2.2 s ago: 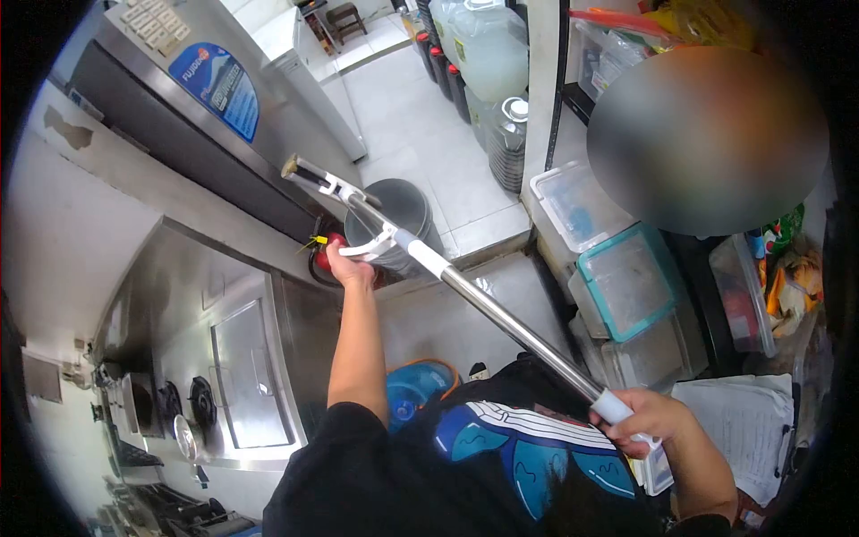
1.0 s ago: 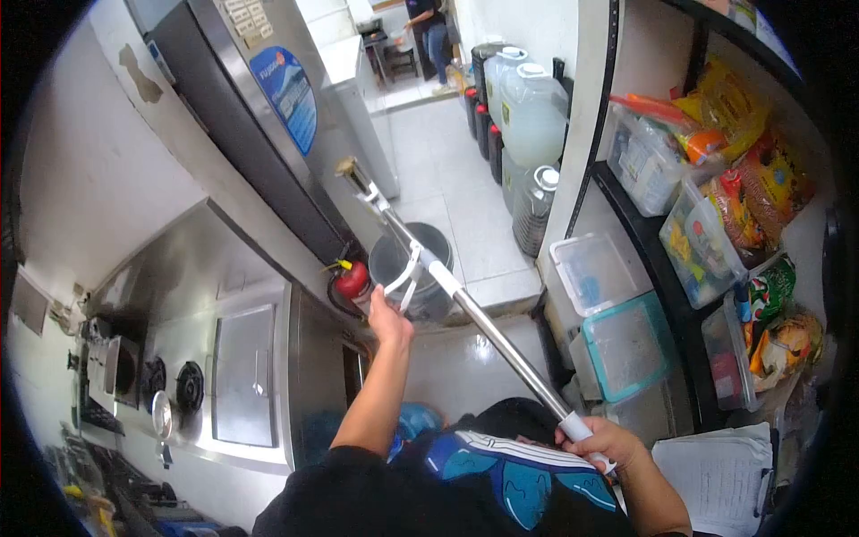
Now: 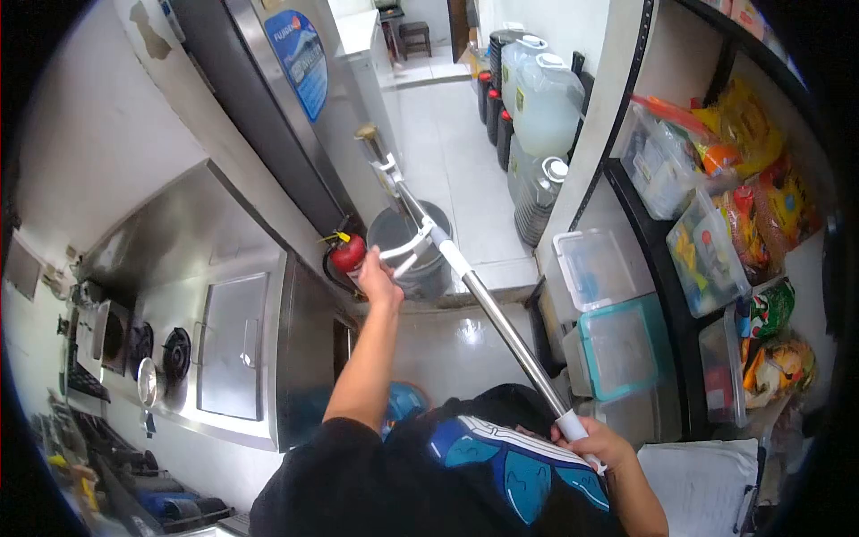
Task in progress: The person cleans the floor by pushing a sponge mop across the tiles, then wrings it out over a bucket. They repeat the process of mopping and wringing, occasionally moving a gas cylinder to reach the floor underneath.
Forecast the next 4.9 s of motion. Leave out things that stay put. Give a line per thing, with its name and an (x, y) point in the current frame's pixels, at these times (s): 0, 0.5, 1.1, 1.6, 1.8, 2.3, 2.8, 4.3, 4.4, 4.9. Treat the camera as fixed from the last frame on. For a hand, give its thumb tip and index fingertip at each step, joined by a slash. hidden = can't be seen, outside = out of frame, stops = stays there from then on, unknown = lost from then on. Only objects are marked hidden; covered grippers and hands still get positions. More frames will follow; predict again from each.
sponge mop with steel handle and white lever: (455, 259) (465, 265) (458, 271) (451, 258) (454, 252) (475, 274) (517, 330) (481, 336) (482, 346) (446, 334)
left hand: (372, 249)/(376, 260) (383, 219)/(386, 231) (388, 233)/(389, 236) (394, 262)/(397, 273) (394, 258)/(398, 269) (395, 224)/(395, 236) (478, 233)/(469, 248) (283, 387)/(269, 366) stops
right hand: (563, 449)/(558, 437) (565, 453)/(556, 440) (557, 450)/(548, 437) (539, 432)/(535, 419) (542, 432)/(536, 420) (560, 453)/(555, 438) (602, 507)/(598, 490) (503, 404)/(505, 405) (512, 414)/(515, 414) (456, 403)/(459, 405)

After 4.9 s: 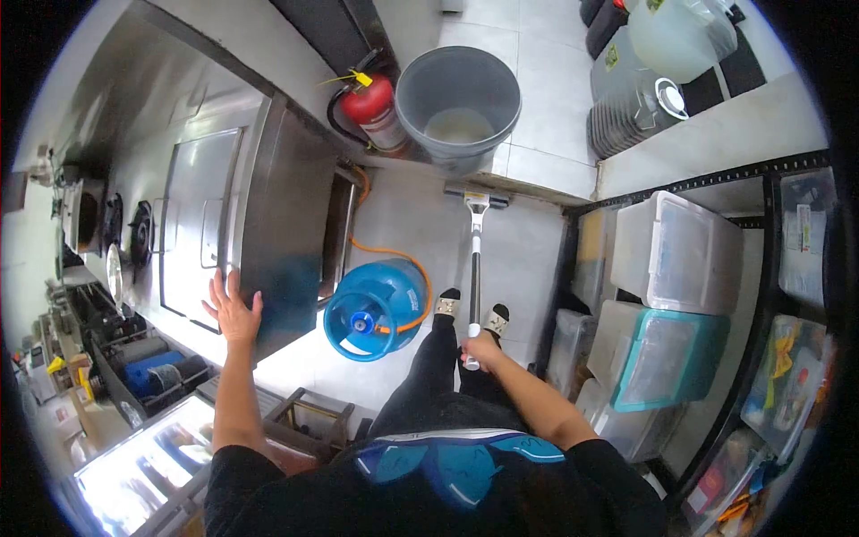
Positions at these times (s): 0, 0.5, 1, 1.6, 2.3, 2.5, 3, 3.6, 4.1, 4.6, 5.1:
sponge mop with steel handle and white lever: (476, 247) (461, 270) (412, 230) (426, 236) (380, 300) (355, 299) (331, 314) (331, 291) (335, 265) (334, 235) (360, 242)
left hand: (255, 296)/(233, 271) (254, 296)/(231, 271) (253, 296)/(229, 270) (253, 297)/(229, 273) (254, 300)/(228, 273) (249, 303)/(224, 277) (235, 307)/(215, 286) (344, 326)/(344, 314) (348, 313)/(349, 300) (348, 283)/(349, 271) (319, 341)/(312, 324)
right hand: (463, 342)/(465, 344) (467, 364)/(470, 368) (380, 296)/(382, 294) (433, 282)/(435, 281) (382, 352)/(384, 351) (367, 326)/(369, 325) (346, 328)/(352, 330) (335, 325)/(331, 328) (338, 305)/(336, 304) (335, 275)/(333, 273) (349, 303)/(350, 305)

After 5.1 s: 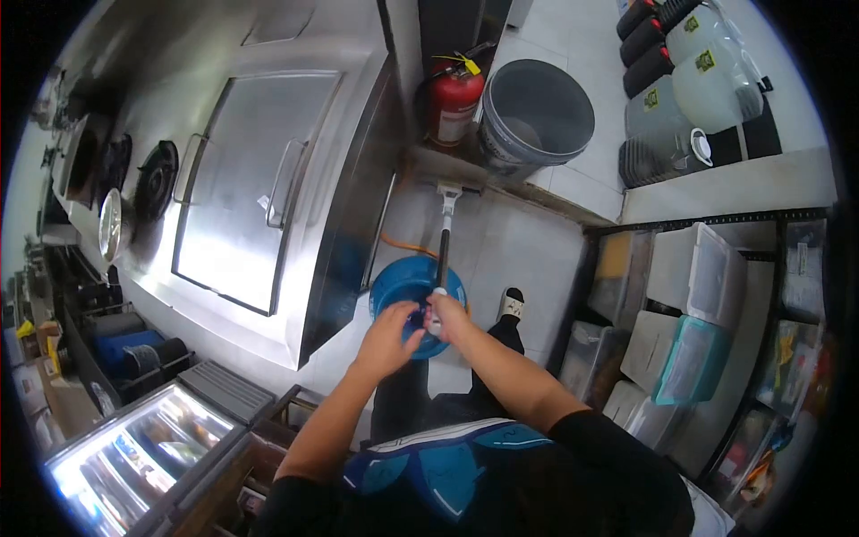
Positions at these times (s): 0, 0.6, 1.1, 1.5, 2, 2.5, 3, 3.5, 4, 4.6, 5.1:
sponge mop with steel handle and white lever: (446, 228) (433, 216) (481, 233) (516, 243) (544, 245) (562, 256) (632, 393) (682, 320) (675, 285) (686, 293) (688, 300)
left hand: (419, 330)/(414, 310) (290, 353)/(266, 336) (317, 338)/(286, 320) (322, 333)/(292, 315) (325, 329)/(295, 313) (332, 332)/(309, 315) (571, 234)/(561, 220) (653, 151)/(632, 161) (632, 200)/(611, 222) (644, 204)/(625, 228) (649, 212)/(631, 237)
right hand: (424, 293)/(425, 295) (408, 229)/(407, 229) (469, 268)/(470, 271) (502, 296)/(504, 298) (533, 319)/(534, 320) (563, 300)/(568, 307) outside (606, 497)/(632, 468) (597, 465)/(624, 436) stops

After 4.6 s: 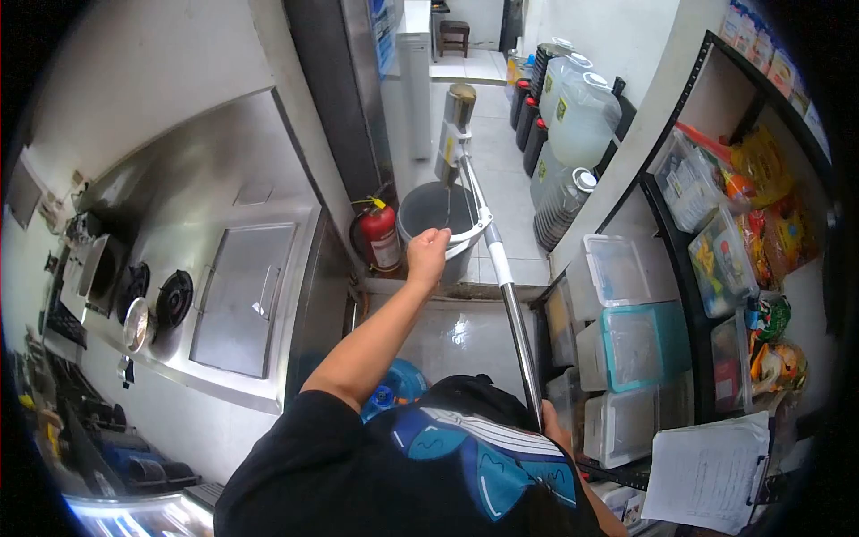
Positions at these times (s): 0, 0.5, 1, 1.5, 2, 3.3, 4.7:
sponge mop with steel handle and white lever: (499, 263) (504, 266) (503, 268) (518, 272) (542, 295) (516, 362) (445, 317)
left hand: (446, 231)/(441, 250) (450, 233)/(443, 251) (448, 232)/(445, 246) (442, 211)/(439, 221) (518, 227)/(505, 230) (382, 341)/(380, 338) (308, 361)/(292, 336)
right hand: (521, 430)/(543, 399) (522, 432)/(543, 403) (526, 433)/(543, 403) (556, 463)/(565, 440) (562, 474)/(572, 469) (534, 436)/(538, 438) (442, 379)/(445, 382)

